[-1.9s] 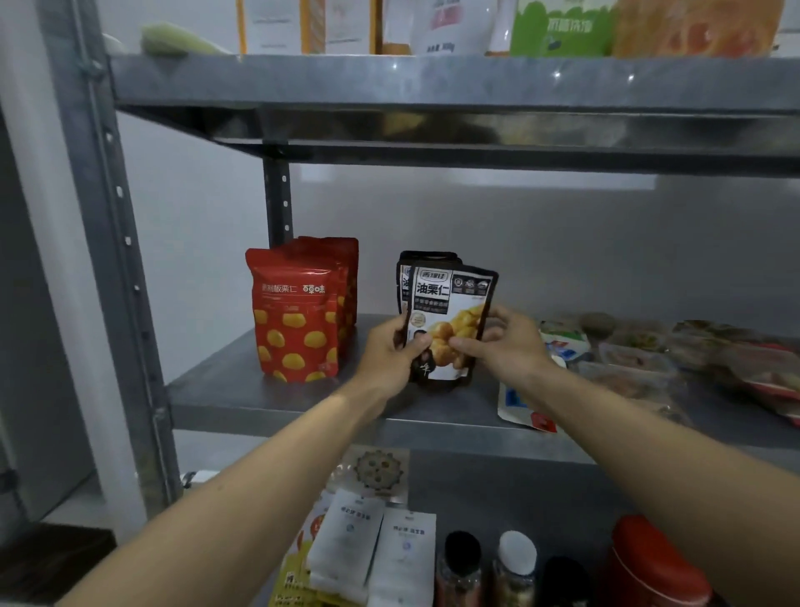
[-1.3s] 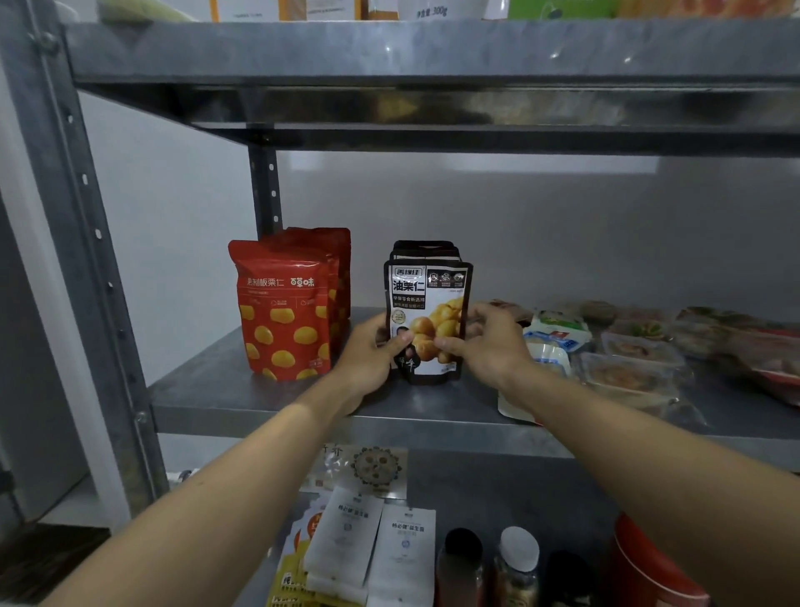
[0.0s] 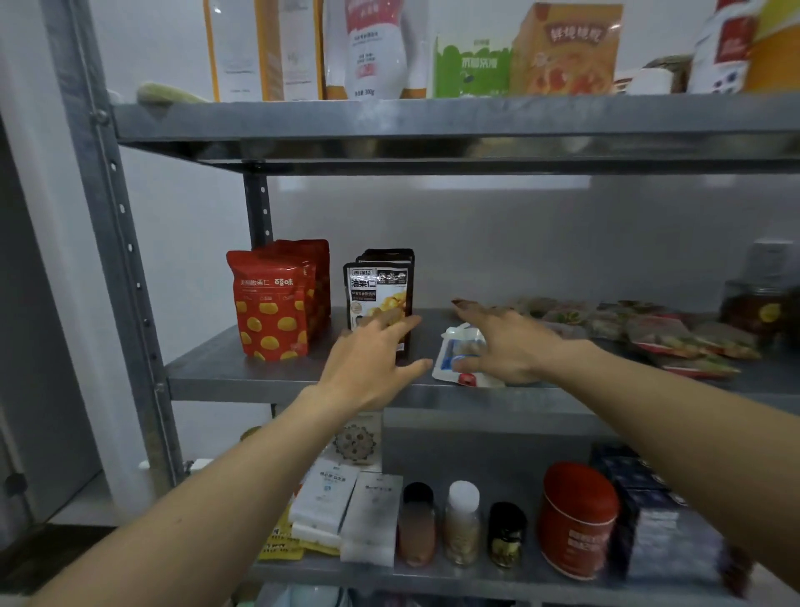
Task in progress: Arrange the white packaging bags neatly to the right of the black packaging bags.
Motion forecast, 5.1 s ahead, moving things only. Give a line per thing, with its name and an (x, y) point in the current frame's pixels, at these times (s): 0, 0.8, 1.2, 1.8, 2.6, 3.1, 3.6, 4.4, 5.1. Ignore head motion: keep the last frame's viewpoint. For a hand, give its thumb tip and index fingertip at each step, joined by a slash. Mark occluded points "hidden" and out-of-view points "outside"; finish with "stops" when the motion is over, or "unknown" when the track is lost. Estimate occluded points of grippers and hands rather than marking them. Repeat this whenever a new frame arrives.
white and green snack pouch: (509, 316) (509, 316) (509, 316) (509, 316) (509, 316) (517, 322) (512, 273) (488, 270) (521, 263)
white and blue peanut pouch: (488, 324) (488, 324) (488, 324) (488, 324) (488, 324) (488, 324) (488, 324) (488, 324) (468, 300)
left hand: (433, 353)/(418, 306) (492, 303)/(480, 280) (483, 293)/(467, 282) (472, 311)/(465, 303) (450, 313)/(449, 312) (483, 310)/(461, 307) (478, 293)/(464, 286) (473, 308)/(460, 310) (454, 291)/(451, 294)
right hand: (448, 358)/(455, 301) (496, 314)/(505, 282) (483, 298)/(492, 280) (469, 303)/(478, 308) (481, 314)/(480, 307) (490, 316)/(506, 301) (501, 279)/(528, 241) (490, 280)/(495, 268) (514, 268)/(524, 264)

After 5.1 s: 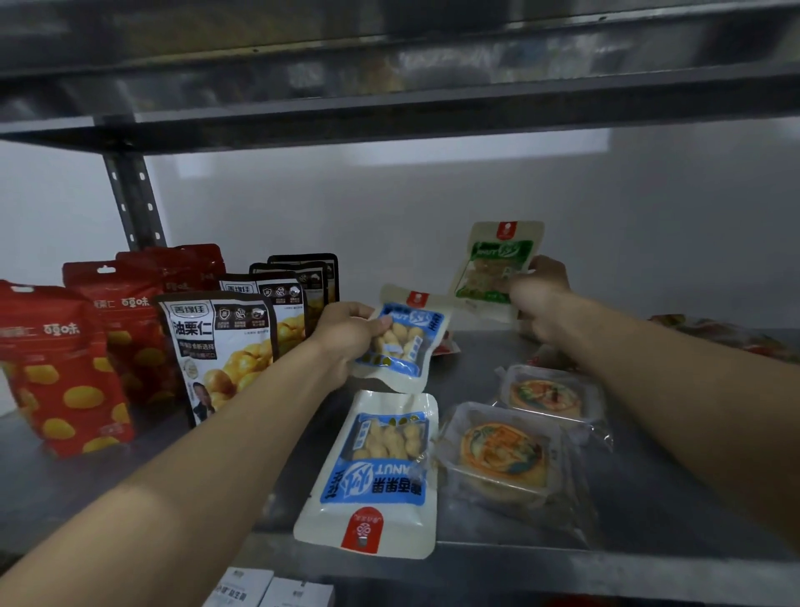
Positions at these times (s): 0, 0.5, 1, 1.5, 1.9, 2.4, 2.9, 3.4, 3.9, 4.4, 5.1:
white and green snack pouch: (496, 270) (450, 350) (456, 362) hidden hidden hidden hidden hidden hidden hidden hidden
white and blue peanut pouch: (404, 338) (401, 335) (407, 346) (434, 351) (436, 366) (441, 362) (441, 362) (441, 362) (438, 365) (440, 365) (438, 373)
white and blue peanut pouch: (378, 471) (378, 471) (378, 471) (378, 471) (378, 471) (382, 470) (451, 460) (450, 456) (458, 467) (458, 476) (457, 479)
clear plastic mooncake box: (502, 454) (502, 454) (502, 454) (502, 454) (502, 454) (502, 454) (562, 463) (583, 456) stops
left hand: (390, 320)/(386, 324) (384, 317)/(383, 322) (393, 330)/(392, 337) (419, 336)/(414, 340) (416, 366)/(413, 366) (423, 408)/(418, 372) (474, 431)/(445, 372) (425, 342)/(404, 342) (409, 337)/(434, 363) (390, 301)/(401, 323) (394, 293)/(441, 334)
right hand: (487, 278)/(503, 271) (443, 351)/(444, 339) (451, 328)/(465, 328) (445, 333)/(473, 321) (447, 354)/(472, 338) (412, 429)/(447, 382) (504, 446)/(505, 415) (472, 346)/(485, 351) (430, 354)/(429, 366) (450, 314)/(443, 334) (442, 318)/(434, 331)

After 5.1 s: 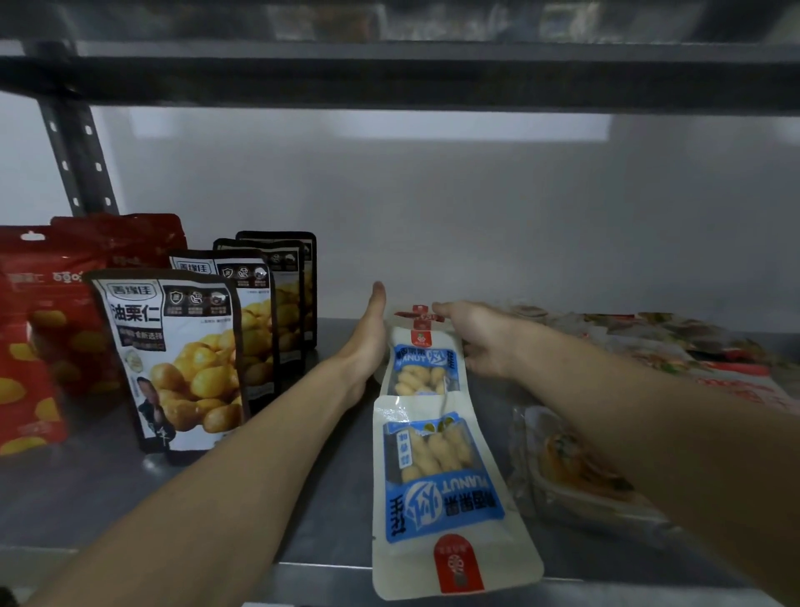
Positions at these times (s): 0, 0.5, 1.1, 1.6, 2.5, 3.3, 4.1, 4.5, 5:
white and blue peanut pouch: (422, 368) (425, 376) (424, 375) (430, 371) (427, 378) (425, 385) (414, 375) (432, 371) (431, 371)
white and blue peanut pouch: (444, 491) (443, 489) (443, 489) (443, 489) (443, 489) (443, 489) (442, 482) (447, 470) (452, 476)
left hand: (379, 280)/(428, 327) (383, 286)/(420, 328) (395, 351)/(389, 373) (387, 339)/(391, 367) (393, 293)/(406, 322) (380, 331)/(385, 364) (389, 374)/(388, 392) (414, 356)/(417, 371) (381, 309)/(390, 312)
right hand: (429, 310)/(420, 323) (432, 309)/(427, 327) (461, 362)/(466, 367) (469, 361)/(471, 359) (444, 358)/(448, 348) (455, 342)/(477, 345) (430, 383)/(457, 404) (435, 397)/(461, 398) (465, 354)/(467, 356)

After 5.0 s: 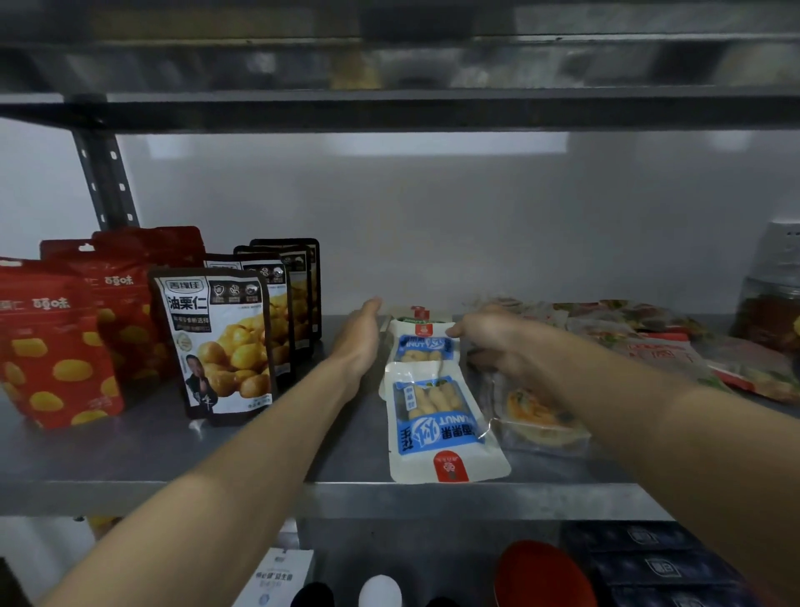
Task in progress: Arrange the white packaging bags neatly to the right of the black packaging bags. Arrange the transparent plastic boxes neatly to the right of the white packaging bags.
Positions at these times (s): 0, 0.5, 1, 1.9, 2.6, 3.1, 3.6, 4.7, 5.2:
white and blue peanut pouch: (436, 421) (436, 421) (436, 421) (440, 424) (407, 416) (412, 417) (408, 396) stops
left hand: (377, 299)/(385, 304) (371, 295)/(376, 296) (413, 321)/(396, 311) (423, 373)/(412, 332) (404, 382)/(408, 364) (407, 376)/(392, 337) (509, 336)/(496, 278) (613, 378)/(579, 342) (611, 380)/(569, 344)
right hand: (448, 334)/(449, 336) (439, 341)/(431, 336) (414, 336)/(435, 316) (432, 359)/(443, 329) (412, 368)/(424, 375) (413, 364)/(428, 356) (521, 322)/(532, 268) (575, 338)/(551, 306) (575, 337)/(564, 340)

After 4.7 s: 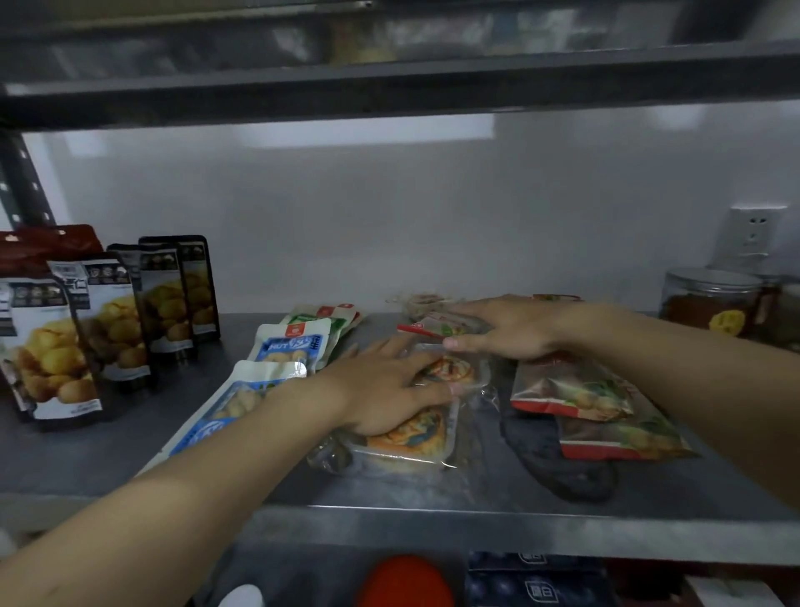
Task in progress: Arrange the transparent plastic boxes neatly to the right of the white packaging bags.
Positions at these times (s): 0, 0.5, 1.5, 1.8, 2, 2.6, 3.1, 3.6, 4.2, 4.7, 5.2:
red-edged dried longan bag: (440, 327) (449, 329) (451, 317) (451, 269) (466, 257) (592, 294) (593, 316) stops
clear plastic mooncake box: hidden hidden (524, 337) (524, 337) (524, 337) (524, 337) (534, 331) (496, 312) (430, 291) (428, 329) (428, 330)
left hand: (458, 386)/(450, 344) (455, 388)/(441, 346) (456, 351)/(435, 322) (444, 296)/(399, 279) (453, 262)/(433, 258) (510, 301)/(488, 288) (513, 337)/(502, 319) (465, 314)/(458, 283) (409, 293)/(394, 280) (403, 324)/(397, 324) (422, 307)/(424, 297)
right hand: (439, 341)/(439, 305) (459, 338)/(462, 340) (439, 346)/(457, 297) (438, 277)/(469, 255) (451, 253)/(477, 249) (579, 278)/(603, 279) (588, 292)/(584, 281) (522, 290)/(542, 274) (442, 292)/(447, 295) (449, 321)/(461, 320) (456, 312)/(445, 294)

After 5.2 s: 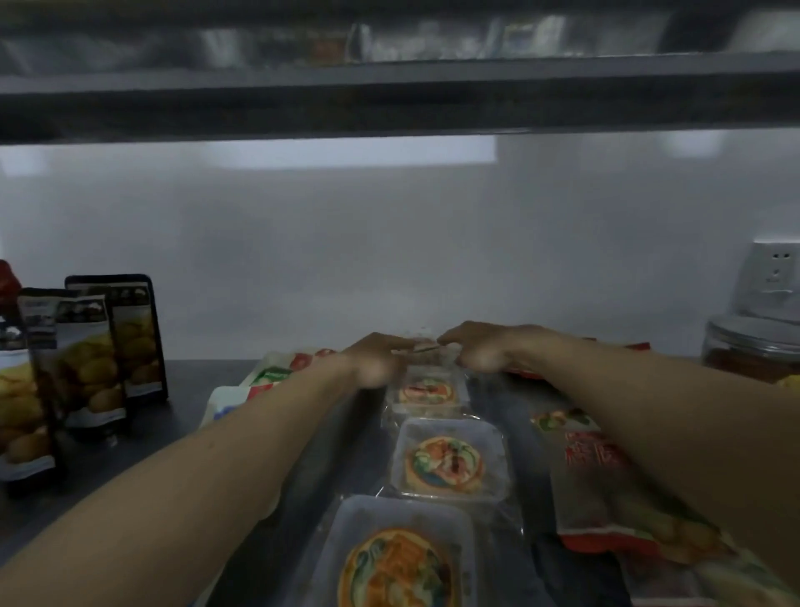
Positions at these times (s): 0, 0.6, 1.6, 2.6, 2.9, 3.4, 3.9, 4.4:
clear plastic mooncake box: (396, 569) (396, 569) (396, 569) (436, 581) (433, 556) (443, 577) stops
clear plastic mooncake box: (448, 462) (448, 462) (448, 462) (448, 462) (448, 462) (433, 464) (435, 451) (429, 454)
clear plastic mooncake box: (425, 349) (417, 354) (422, 370) stops
red-edged dried longan bag: (612, 491) (612, 491) (612, 491) (676, 460) (664, 479) stops
red-edged dried longan bag: (694, 578) (694, 578) (694, 578) outside stops
left hand: (416, 358)/(418, 345) (387, 369)/(397, 353) (389, 361)/(380, 354) (481, 582)/(429, 443) (451, 598)/(422, 485) (478, 588)/(424, 454) (443, 498)/(417, 410) (433, 489)/(439, 422)
right hand: (456, 364)/(442, 339) (427, 370)/(441, 368) (421, 347)/(448, 351) (529, 528)/(541, 439) (513, 510)/(489, 461) (473, 527)/(468, 451) (444, 467)/(455, 410) (432, 490)/(449, 409)

